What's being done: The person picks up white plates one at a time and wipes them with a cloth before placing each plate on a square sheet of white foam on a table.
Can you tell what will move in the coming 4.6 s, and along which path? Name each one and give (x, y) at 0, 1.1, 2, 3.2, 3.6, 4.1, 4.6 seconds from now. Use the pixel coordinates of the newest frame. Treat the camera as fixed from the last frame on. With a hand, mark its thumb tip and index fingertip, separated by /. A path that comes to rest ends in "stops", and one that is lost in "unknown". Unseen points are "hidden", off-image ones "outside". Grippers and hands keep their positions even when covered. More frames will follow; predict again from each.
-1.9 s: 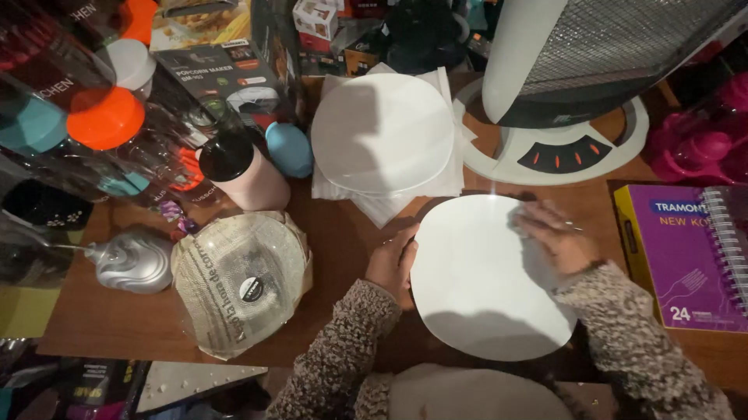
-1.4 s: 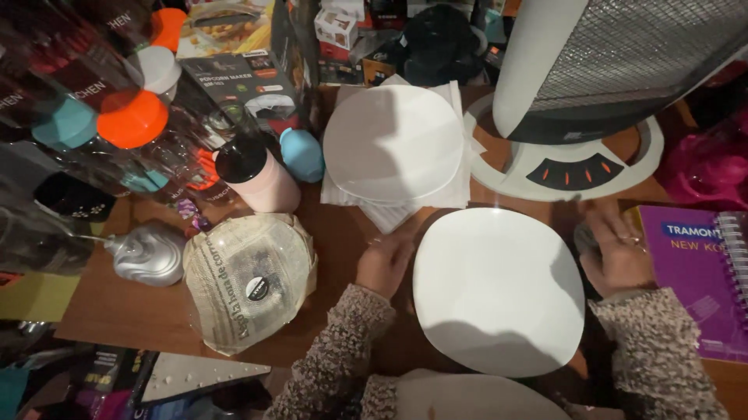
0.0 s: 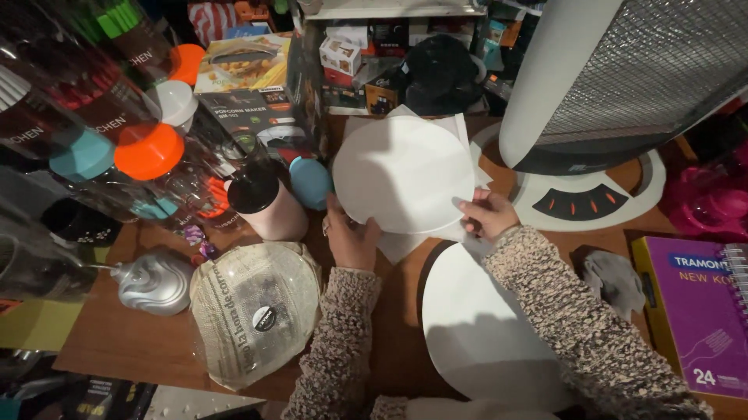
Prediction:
white rounded-square plate: (404, 174) (531, 314) (512, 316) (523, 303) (527, 299) (521, 301) (525, 305)
gray cloth: (614, 281) (614, 281) (614, 281) (614, 281) (609, 257) (562, 245) (480, 268)
left hand: (378, 224)/(334, 195) (444, 355)/(438, 314) (434, 354)/(430, 319) (441, 329)/(439, 297) (438, 308)/(430, 280) (449, 313)/(438, 282) (443, 312)/(437, 281)
right hand: (463, 204)/(469, 194) (605, 394)/(608, 356) (580, 391)/(589, 393) (594, 368)/(609, 329) (602, 287)/(594, 248) (563, 261)/(544, 247) (469, 314)/(456, 283)

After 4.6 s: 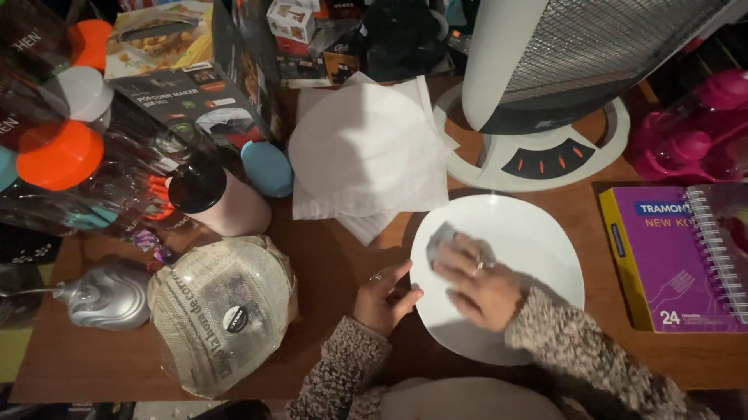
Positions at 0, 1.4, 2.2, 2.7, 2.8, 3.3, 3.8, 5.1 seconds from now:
gray cloth: (451, 245) (490, 327) (535, 271) (436, 270) (442, 281) (548, 202) (571, 202) (586, 210)
square white foam sheet: (368, 152) (368, 152) (368, 152) (368, 152) (368, 152) (368, 152) (368, 152) (445, 223)
left hand: (418, 294)/(409, 263) (414, 290)/(406, 259) (416, 287)/(405, 258) (420, 287)/(410, 255) (418, 290)/(409, 257) (417, 288)/(409, 257) (399, 266)/(395, 257) (498, 296)/(505, 289)
right hand: (444, 292)/(427, 264) (500, 362)/(495, 361) (548, 300)/(526, 299) (451, 294)/(424, 293) (462, 305)/(433, 302) (558, 224)/(529, 207) (578, 233)/(567, 206) (525, 282)/(533, 228)

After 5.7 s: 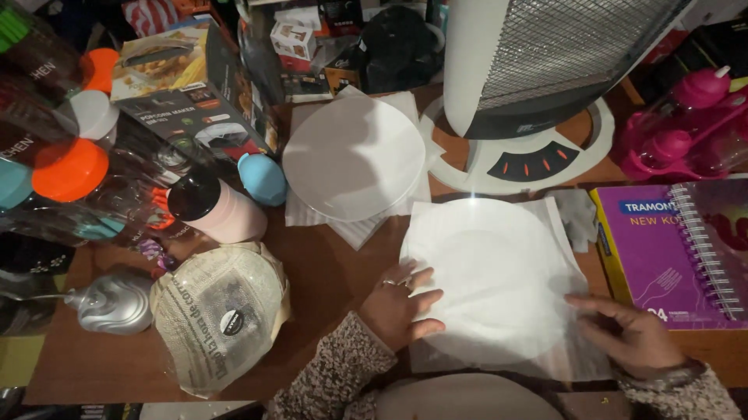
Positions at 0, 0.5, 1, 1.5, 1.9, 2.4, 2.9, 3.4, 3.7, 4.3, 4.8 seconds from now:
square white foam sheet: (493, 286) (487, 285) (487, 283) (491, 283) (486, 280) (463, 284) stops
left hand: (447, 326)/(439, 313) (426, 304)/(422, 271) (418, 283)/(407, 244) (441, 310)/(430, 248) (442, 323)/(441, 278) (425, 322)/(441, 276) (429, 321)/(445, 273) (426, 303)/(444, 272) (443, 319)/(447, 269) (414, 299)/(436, 280) (410, 302)/(430, 287)
right hand: (583, 333)/(574, 303) (566, 326)/(555, 297) (557, 320)/(555, 290) (592, 315)/(597, 277) (510, 286)/(495, 249) (425, 186)/(425, 172) (376, 218)/(364, 197) (366, 208)/(358, 199) (365, 218)/(362, 210) (404, 169)/(432, 136) (412, 168)/(424, 146)

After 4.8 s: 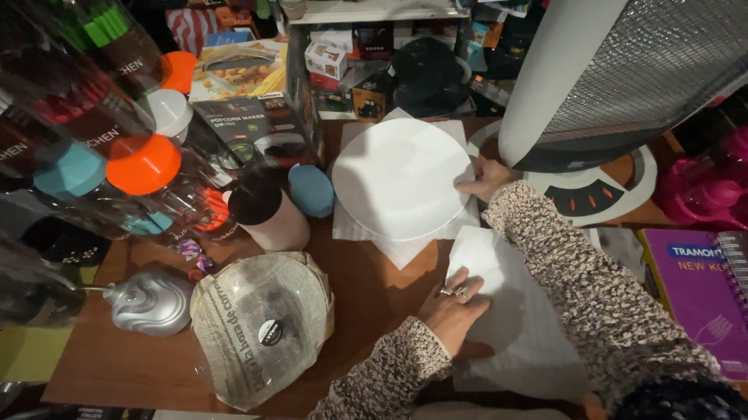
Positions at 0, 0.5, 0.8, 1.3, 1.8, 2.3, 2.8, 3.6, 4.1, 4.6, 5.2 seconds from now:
white rounded-square plate: (403, 178) (404, 178) (402, 179) (403, 178) (399, 179) (402, 179) (405, 178) (543, 248) (554, 314) (549, 311) (545, 310)
left hand: (454, 324)/(478, 310) (464, 322)/(480, 310) (461, 322)/(480, 310) (474, 298)/(461, 267) (383, 238)/(359, 218) (380, 241)/(354, 224) (385, 236)/(365, 225) (433, 262)/(430, 228) (458, 296)/(456, 276) (459, 290)/(449, 271) (455, 289)/(447, 272)
right hand: (459, 189)/(471, 169) (463, 185)/(475, 176) (470, 184)/(473, 165) (458, 177)/(474, 170) (463, 178)/(465, 173) (459, 181)/(465, 175) (461, 182)/(474, 170) (641, 277)/(627, 241) (633, 309)/(635, 278) (625, 309)/(632, 279) (616, 309)/(629, 284)

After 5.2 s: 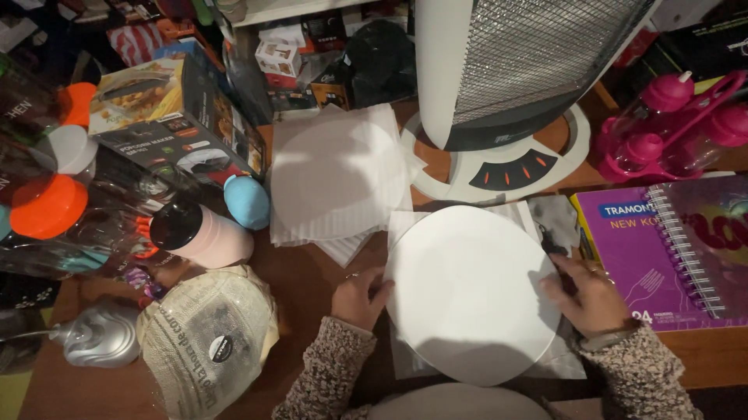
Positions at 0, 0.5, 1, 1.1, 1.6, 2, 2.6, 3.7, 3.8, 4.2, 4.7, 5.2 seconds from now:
gray cloth: (555, 222) (555, 222) (555, 222) (555, 222) (556, 213) (492, 238) (435, 240) (491, 265) (495, 290) (441, 340) (464, 357) (441, 271)
left hand: (389, 285)/(381, 268) (384, 284)/(384, 274) (380, 275)/(376, 266) (374, 269)/(370, 257) (381, 275)/(376, 261) (391, 284)/(386, 261) (388, 283)/(388, 266) (388, 292)/(385, 271) (388, 291)/(382, 272) (391, 288)/(391, 265) stops
right hand: (545, 281)/(557, 255) (558, 285)/(560, 260) (578, 254)/(580, 218) (563, 255)/(552, 205) (559, 223)/(549, 211) (503, 264)/(480, 254) (435, 261)/(423, 257) (515, 292)/(496, 268) (521, 317)/(501, 293) (458, 357)/(436, 352) (493, 375)/(467, 364) (448, 285)/(425, 276)

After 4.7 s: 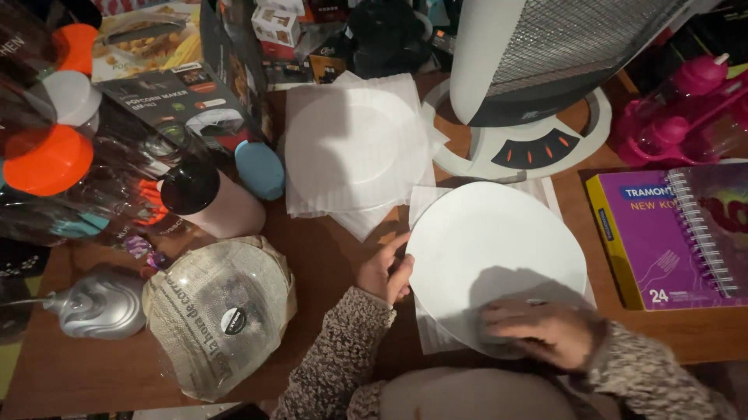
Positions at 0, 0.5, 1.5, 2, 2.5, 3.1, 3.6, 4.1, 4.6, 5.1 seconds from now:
gray cloth: (493, 328) (472, 243) (460, 205) (468, 264) (481, 314) (595, 196) (638, 193) stops
left hand: (410, 264)/(411, 238) (410, 260)/(409, 237) (402, 252)/(405, 234) (406, 259)/(408, 239) (407, 259)/(410, 238) (407, 257)/(408, 234) (406, 258)/(406, 241) (325, 201)/(298, 185) (323, 209)/(304, 179) (339, 217)/(317, 176)
right hand: (515, 346)/(491, 336) (470, 259)/(447, 250) (451, 219)/(437, 204) (483, 289)/(442, 279) (489, 338)/(466, 334) (602, 221)/(582, 199) (607, 209)/(629, 169) (480, 202)/(468, 181) (419, 174)/(423, 149) (426, 149)/(420, 142)

